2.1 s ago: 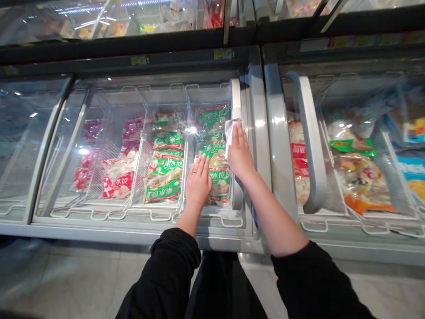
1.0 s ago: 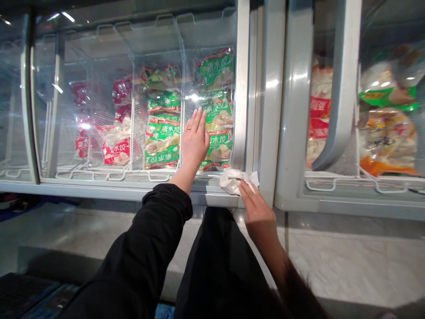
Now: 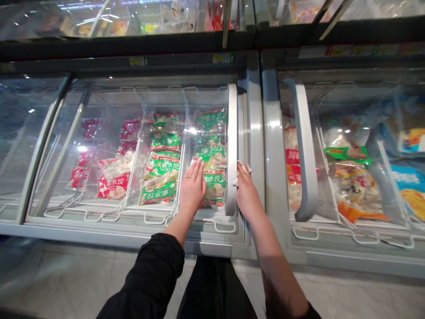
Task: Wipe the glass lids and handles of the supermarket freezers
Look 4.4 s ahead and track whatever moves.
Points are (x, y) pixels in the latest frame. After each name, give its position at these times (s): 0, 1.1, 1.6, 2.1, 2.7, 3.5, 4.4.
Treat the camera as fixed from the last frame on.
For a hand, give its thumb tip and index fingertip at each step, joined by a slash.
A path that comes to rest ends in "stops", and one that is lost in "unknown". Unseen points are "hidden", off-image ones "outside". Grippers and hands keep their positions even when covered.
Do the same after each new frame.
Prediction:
white paper towel: (242, 174) (230, 231) (179, 220) (130, 217) (134, 196) (139, 157) (162, 137)
left hand: (201, 179)/(205, 161) (200, 180)/(205, 164) (118, 210)/(125, 192) (95, 210)/(102, 192) (95, 211)/(99, 192) (100, 210)/(100, 191) (110, 162)/(113, 147)
right hand: (239, 184)/(233, 164) (213, 240)/(222, 220) (150, 224)/(175, 209) (112, 238)/(123, 215) (124, 211)/(129, 196) (126, 161)/(126, 147) (149, 137)/(155, 124)

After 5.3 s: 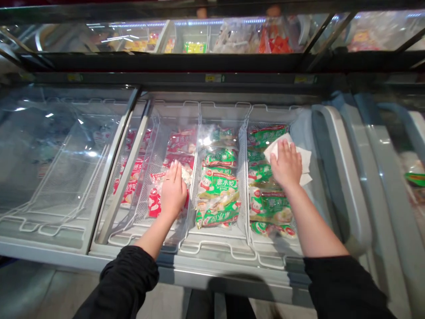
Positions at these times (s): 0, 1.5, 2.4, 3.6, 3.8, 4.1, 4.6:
white paper towel: (288, 159) (220, 181) (273, 149) (245, 128) (204, 142) (181, 159) (182, 161)
left hand: (181, 180)/(181, 163) (234, 187)/(230, 167) (282, 159)/(290, 148) (257, 131)/(257, 118) (216, 144)/(214, 132) (192, 160)/(188, 146) (192, 168)/(193, 153)
right hand: (272, 154)/(279, 140) (262, 162)/(266, 146) (300, 160)/(302, 147) (290, 161)/(289, 146) (290, 161)/(290, 145) (290, 160)/(291, 147) (209, 155)/(211, 141)

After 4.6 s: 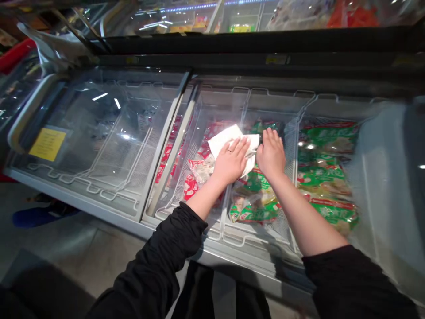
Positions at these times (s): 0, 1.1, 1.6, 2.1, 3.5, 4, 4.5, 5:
white paper towel: (232, 149) (210, 156) (208, 117) (193, 142) (212, 116) (172, 168) (196, 168) (170, 207)
left hand: (244, 157)/(246, 142) (219, 165)/(225, 150) (218, 120)/(220, 108) (203, 148)/(211, 135) (222, 121)/(226, 111) (182, 173)/(182, 157) (208, 181)/(210, 164) (182, 223)/(184, 202)
right hand: (263, 145)/(265, 131) (251, 140)/(256, 124) (250, 139)/(255, 122) (240, 138)/(241, 121) (231, 118)/(231, 106) (229, 121)/(231, 106) (223, 164)/(224, 147) (208, 192)/(216, 173)

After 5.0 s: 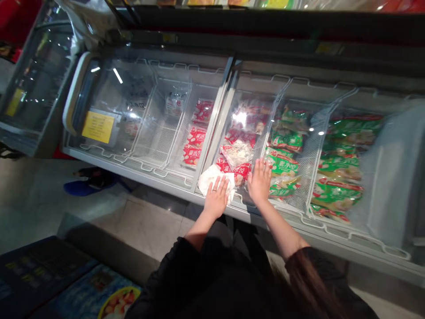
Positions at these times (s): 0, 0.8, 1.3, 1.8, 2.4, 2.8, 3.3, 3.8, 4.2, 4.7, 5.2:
white paper towel: (216, 183) (184, 168) (179, 161) (194, 126) (182, 138) (186, 120) (204, 84) (205, 100) (189, 87) (178, 144) (197, 109)
left hand: (227, 195)/(228, 180) (184, 181)/(192, 162) (179, 175)/(184, 162) (196, 139)/(199, 125) (185, 151)/(190, 138) (189, 133)/(193, 120) (208, 92)/(212, 83) (204, 114)/(213, 110) (194, 99)/(199, 88) (178, 158)/(187, 147) (202, 125)/(207, 113)
right hand: (251, 173)/(257, 159) (222, 191)/(219, 175) (193, 170)/(197, 157) (194, 171)/(194, 157) (197, 154)/(199, 140) (202, 122)/(206, 109) (207, 115)/(213, 100) (211, 118)/(216, 101) (211, 119)/(213, 99) (211, 120)/(214, 101) (206, 146)/(210, 130)

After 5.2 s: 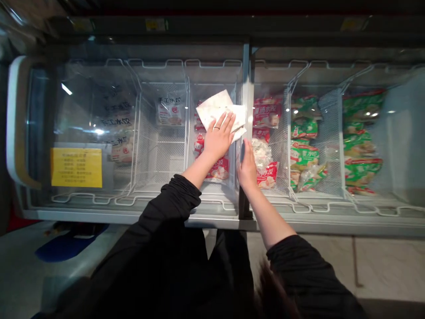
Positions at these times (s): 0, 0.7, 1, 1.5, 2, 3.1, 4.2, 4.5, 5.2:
white paper towel: (222, 116) (225, 173) (223, 172) (200, 176) (127, 177) (222, 176) (66, 148) (115, 126) (153, 107)
left hand: (233, 135)/(236, 118) (235, 197)/(239, 180) (236, 197)/(239, 180) (204, 204)/(209, 189) (138, 198)/(140, 184) (221, 198)/(229, 187) (80, 159)/(78, 145) (130, 140)/(128, 124) (159, 117)/(162, 102)
right hand: (243, 159)/(244, 138) (249, 167)/(249, 150) (245, 169)/(244, 153) (211, 188)/(210, 173) (135, 184)/(125, 169) (227, 193)/(229, 176) (122, 158)/(121, 141) (156, 143)/(157, 126) (185, 121)/(186, 109)

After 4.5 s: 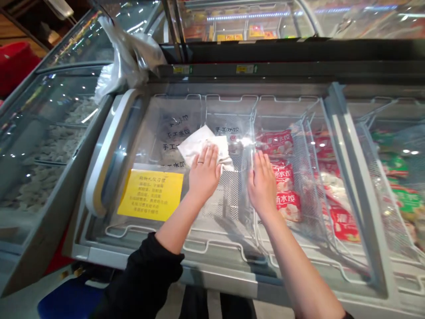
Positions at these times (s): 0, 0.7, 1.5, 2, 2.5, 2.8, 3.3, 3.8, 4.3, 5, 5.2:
white paper towel: (205, 149) (245, 133) (171, 162) (140, 197) (149, 180) (140, 208) (207, 208) (138, 203) (159, 216) (177, 198) (168, 200)
left hand: (219, 165)/(217, 148) (252, 143)/(255, 128) (180, 179)/(182, 162) (149, 216)/(148, 195) (158, 203)/(160, 183) (155, 227)/(150, 206) (215, 242)/(218, 217) (142, 223)/(145, 201) (161, 244)/(169, 218) (180, 227)/(188, 204) (161, 225)/(176, 208)
right hand: (252, 170)/(254, 151) (286, 148)/(283, 136) (214, 159)/(219, 142) (201, 176)/(208, 158) (206, 208)/(205, 187) (209, 213)/(205, 190) (235, 245)/(225, 215) (171, 229)/(176, 206) (188, 239)/(187, 214) (200, 232)/(195, 210) (197, 229)/(192, 207)

